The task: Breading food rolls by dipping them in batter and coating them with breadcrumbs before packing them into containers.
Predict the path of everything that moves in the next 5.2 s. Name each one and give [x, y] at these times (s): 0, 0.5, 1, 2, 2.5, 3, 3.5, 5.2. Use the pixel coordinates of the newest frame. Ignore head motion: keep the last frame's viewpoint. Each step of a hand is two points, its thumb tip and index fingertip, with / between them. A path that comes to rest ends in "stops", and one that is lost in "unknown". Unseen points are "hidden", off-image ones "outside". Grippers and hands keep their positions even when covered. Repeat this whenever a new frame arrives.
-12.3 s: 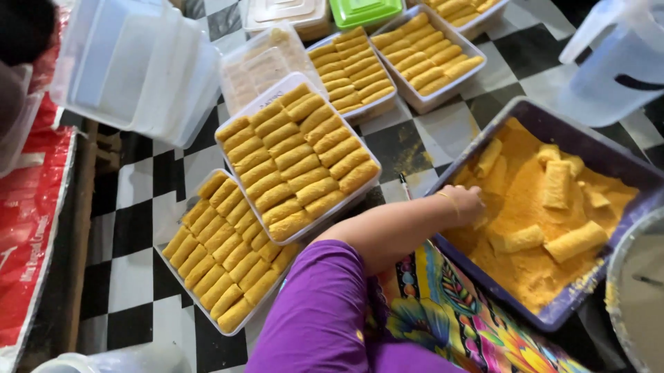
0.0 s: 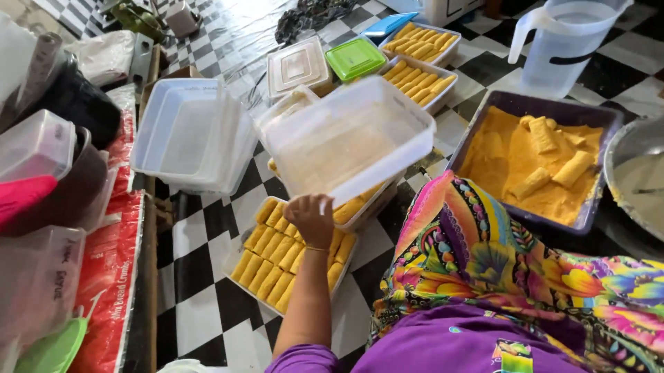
clear rectangular plastic container: [351, 140] [308, 174] [290, 179] stops
left hand: [336, 197]/[324, 195] [316, 231]/[305, 235] [357, 177]/[335, 162] [540, 161]/[546, 164] [513, 156]/[499, 147] [554, 147]/[525, 168] [497, 144]/[486, 140] [507, 180]/[505, 168]

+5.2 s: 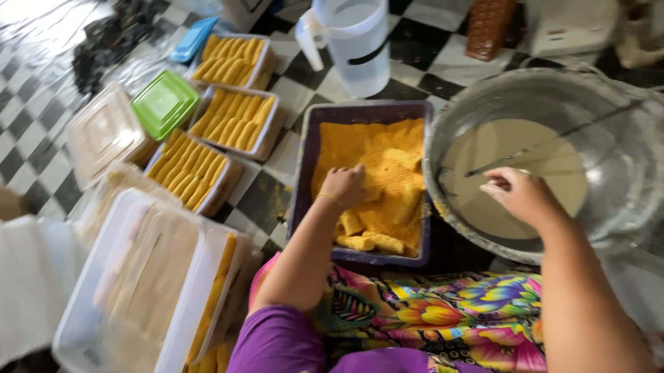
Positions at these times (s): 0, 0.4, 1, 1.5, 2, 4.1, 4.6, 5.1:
pair of breaded rolls: [365, 193] [359, 166] [371, 179] [384, 186] [386, 190] [217, 223] [215, 219] [210, 217]
left hand: [365, 191]/[361, 176] [372, 176]/[366, 158] [378, 191]/[374, 173] [388, 199]/[399, 178] [388, 201]/[389, 182] [212, 218]/[211, 229] [213, 213]/[211, 218] [214, 215]/[184, 213]

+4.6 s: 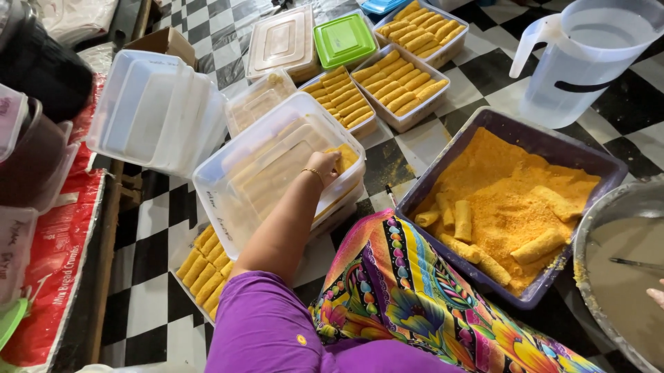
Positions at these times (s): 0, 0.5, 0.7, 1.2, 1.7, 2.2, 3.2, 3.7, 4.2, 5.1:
pair of breaded rolls: [555, 203] [555, 203] [555, 203] [544, 200] [560, 234] [536, 195] [307, 158] [319, 173] [325, 174] [325, 174]
pair of breaded rolls: [456, 218] [456, 218] [456, 218] [456, 218] [456, 218] [456, 218] [456, 218] [456, 218] [456, 218] [483, 211]
left hand: [340, 152]/[331, 156] [343, 155]/[319, 138] [431, 143]/[434, 118] [538, 209]/[548, 198] [567, 258]/[551, 229] [537, 188]/[534, 184] [322, 150]/[304, 146] [322, 161]/[313, 167] [320, 153]/[292, 139] [497, 198]/[480, 202]

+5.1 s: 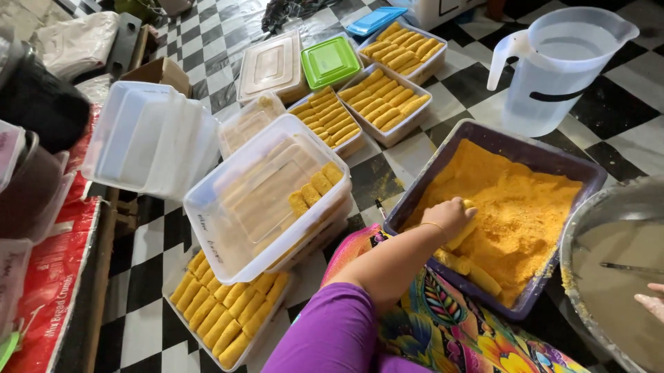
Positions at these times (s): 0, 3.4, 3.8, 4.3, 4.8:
pair of breaded rolls: [462, 223] [284, 217] stops
breaded roll: [413, 228] [413, 228] [419, 237] [471, 227] [471, 227]
left hand: [474, 210]/[459, 214] [379, 194]/[380, 176] [414, 236]/[414, 237] [446, 212]/[434, 211] [452, 206]/[449, 215]
right hand: [639, 296]/[648, 280] [646, 305]/[656, 288] [643, 319]/[658, 310] [638, 325]/[654, 316] [638, 327]/[656, 318]

